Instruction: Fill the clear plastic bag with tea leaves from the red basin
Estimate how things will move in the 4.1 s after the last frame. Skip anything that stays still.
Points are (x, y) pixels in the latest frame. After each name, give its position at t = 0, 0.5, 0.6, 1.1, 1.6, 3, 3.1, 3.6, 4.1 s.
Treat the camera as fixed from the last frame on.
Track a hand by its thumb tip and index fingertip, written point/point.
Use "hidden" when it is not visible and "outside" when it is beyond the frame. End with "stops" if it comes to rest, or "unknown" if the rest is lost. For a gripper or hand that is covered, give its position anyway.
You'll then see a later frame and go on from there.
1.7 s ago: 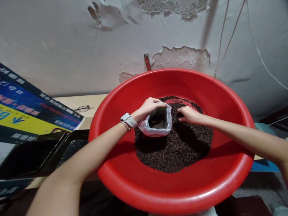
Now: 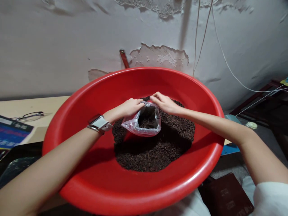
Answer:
right hand: (150, 98)/(152, 100) (162, 118)/(165, 114) (164, 115)/(165, 113) (150, 102)/(151, 105) (168, 131)/(164, 114) (176, 136)/(171, 128) (174, 131)/(171, 126) (147, 115)/(150, 108) (161, 119)/(163, 117)

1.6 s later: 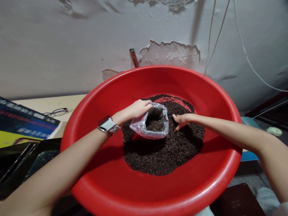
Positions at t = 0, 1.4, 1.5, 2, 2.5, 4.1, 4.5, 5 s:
clear plastic bag in a red container: (151, 122) (151, 123) (151, 123) (151, 123) (152, 123) (159, 123) (154, 123) (153, 122)
left hand: (152, 105)/(152, 108) (152, 105)/(152, 108) (152, 105)/(152, 108) (152, 104)/(152, 108) (153, 104)/(153, 107) (209, 175)/(210, 180) (156, 101)/(155, 102) (154, 103)/(151, 111)
right hand: (175, 133)/(171, 115) (183, 140)/(178, 129) (182, 134)/(178, 128) (154, 117)/(157, 110) (168, 120)/(171, 117) unknown

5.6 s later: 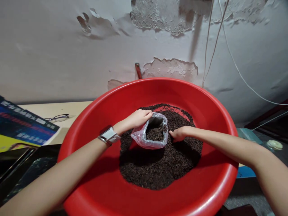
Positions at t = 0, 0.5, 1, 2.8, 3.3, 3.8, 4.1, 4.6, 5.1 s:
right hand: (174, 143)/(170, 135) (157, 123)/(159, 118) (167, 129)/(171, 122) unknown

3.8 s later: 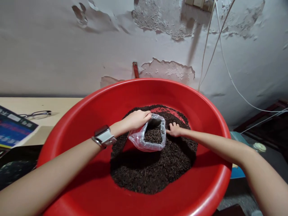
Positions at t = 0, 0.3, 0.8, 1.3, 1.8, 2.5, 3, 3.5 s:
right hand: (164, 128)/(170, 124) (164, 137)/(168, 130) (157, 124)/(155, 121) (171, 121)/(176, 117) (169, 135)/(170, 128) (161, 111)/(162, 110) (166, 131)/(172, 128) (163, 122)/(164, 123)

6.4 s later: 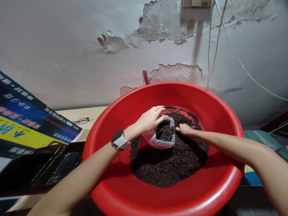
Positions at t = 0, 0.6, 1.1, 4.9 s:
left hand: (167, 116)/(167, 110) (161, 118)/(163, 115) (161, 118)/(162, 115) (169, 169)/(168, 162)

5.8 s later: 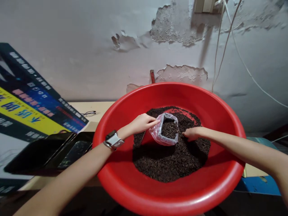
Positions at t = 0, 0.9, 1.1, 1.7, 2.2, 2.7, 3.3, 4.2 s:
left hand: (160, 122)/(151, 128) (164, 126)/(153, 130) stops
right hand: (189, 140)/(185, 137) (177, 152)/(178, 135) (183, 150)/(178, 135) (172, 119)/(171, 118) (191, 160)/(180, 135) (178, 113)/(179, 108) (176, 122)/(178, 124) (179, 123)/(180, 123)

